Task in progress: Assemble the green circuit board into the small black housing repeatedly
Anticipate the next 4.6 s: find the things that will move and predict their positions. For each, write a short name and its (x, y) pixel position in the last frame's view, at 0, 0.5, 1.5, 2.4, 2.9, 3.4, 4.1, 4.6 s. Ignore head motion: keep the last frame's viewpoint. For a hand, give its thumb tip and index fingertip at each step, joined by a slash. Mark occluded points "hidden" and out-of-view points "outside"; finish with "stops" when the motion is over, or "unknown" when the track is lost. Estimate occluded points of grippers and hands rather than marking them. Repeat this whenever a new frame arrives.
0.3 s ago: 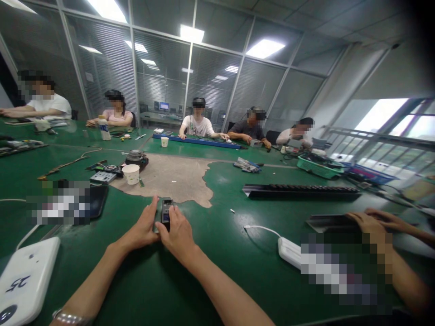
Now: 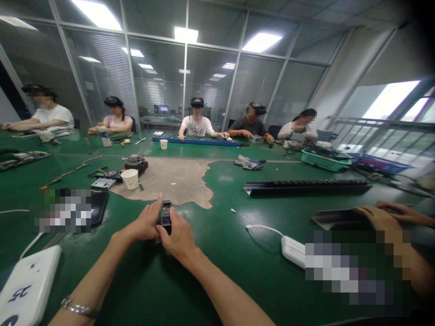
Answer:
small black housing: (166, 214) (173, 203) (191, 215) (165, 214) (165, 214) (182, 203) (198, 216) (185, 210)
left hand: (159, 233)/(161, 195) (168, 231)/(161, 196) (167, 228)/(159, 196) (164, 230)/(157, 198) (162, 228)/(157, 199) (167, 234)/(157, 198) stops
right hand: (160, 228)/(171, 207) (169, 213)/(179, 195) (189, 224)/(194, 208) (159, 224)/(167, 213) (159, 228)/(168, 207) (176, 213)/(185, 195) (192, 227)/(204, 206) (182, 221)/(188, 200)

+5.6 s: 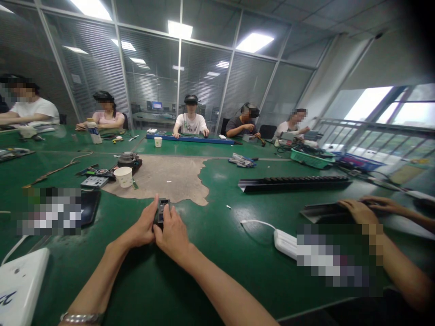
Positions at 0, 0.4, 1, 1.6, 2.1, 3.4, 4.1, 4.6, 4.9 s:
small black housing: (163, 212) (163, 211) (188, 206) (194, 212) (194, 213) (162, 212) (184, 202) (194, 212) (194, 212)
right hand: (157, 228)/(167, 204) (157, 227)/(168, 204) (184, 217)/(190, 198) (189, 226)/(197, 206) (191, 226)/(197, 206) (155, 229)/(167, 204) (181, 213)/(186, 195) (191, 222)/(196, 205) (189, 226)/(198, 205)

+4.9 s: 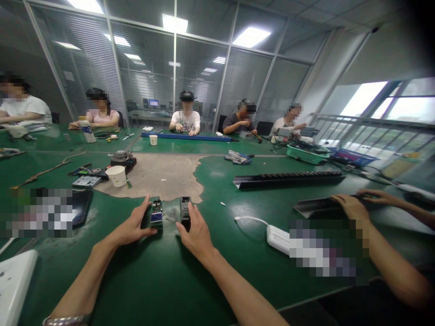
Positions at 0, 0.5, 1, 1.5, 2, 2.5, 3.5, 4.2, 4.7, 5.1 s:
small black housing: (186, 210) (186, 209) (157, 205) (154, 212) (153, 211) (158, 201) (185, 209) (156, 206) (152, 211) (152, 213)
right hand: (181, 224)/(191, 203) (183, 221)/(188, 203) (152, 219)/(159, 197) (149, 223)/(156, 204) (147, 228)/(156, 205) (152, 215)/(162, 194) (181, 221)/(189, 202) (149, 218)/(158, 198) (147, 227)/(156, 206) (148, 225)/(157, 204)

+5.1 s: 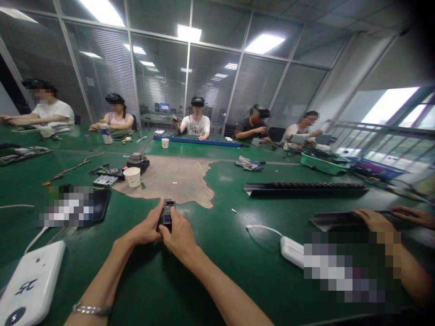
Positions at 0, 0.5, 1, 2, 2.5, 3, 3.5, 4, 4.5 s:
small black housing: (167, 215) (185, 203) (200, 213) (175, 209) (167, 214) (167, 213) (181, 204) (200, 217) (202, 215)
right hand: (163, 226)/(172, 206) (182, 213)/(188, 196) (198, 223)/(203, 207) (172, 220)/(176, 201) (163, 225)/(169, 209) (162, 226)/(168, 210) (183, 211)/(184, 198) (199, 229)/(205, 210) (201, 227)/(206, 208)

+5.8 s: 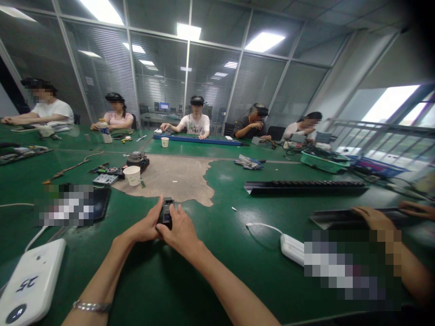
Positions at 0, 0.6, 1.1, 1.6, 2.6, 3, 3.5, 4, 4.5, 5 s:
small black housing: (167, 211) (167, 211) (198, 204) (205, 212) (177, 206) (168, 210) (169, 212) (168, 212) (184, 198) (194, 212)
left hand: (164, 234)/(162, 197) (164, 231)/(162, 196) (169, 229)/(162, 197) (170, 226)/(162, 196) (169, 229)/(162, 197) (165, 232)/(160, 196) unknown
right hand: (160, 225)/(171, 205) (163, 224)/(170, 205) (196, 213)/(200, 197) (203, 220)/(208, 205) (174, 215)/(177, 198) (165, 220)/(169, 206) (163, 228)/(175, 201) (166, 228)/(171, 206) (180, 209)/(188, 191) (190, 225)/(199, 206)

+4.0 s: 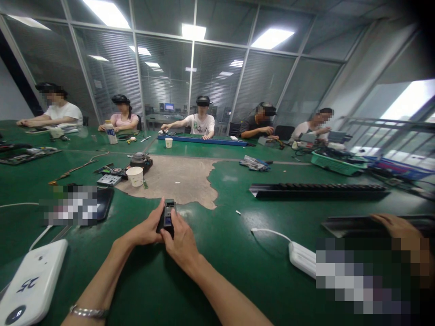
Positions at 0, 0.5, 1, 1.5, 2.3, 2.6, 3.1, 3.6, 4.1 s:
small black housing: (169, 216) (185, 201) (196, 216) (196, 216) (168, 210) (168, 213) (169, 215) (168, 211) (199, 214)
right hand: (167, 232)/(172, 209) (181, 213)/(189, 194) (191, 230)/(201, 210) (191, 232)/(200, 208) (164, 224)/(172, 202) (164, 228)/(171, 208) (166, 233)/(174, 209) (164, 223)/(172, 203) (197, 225)/(202, 207)

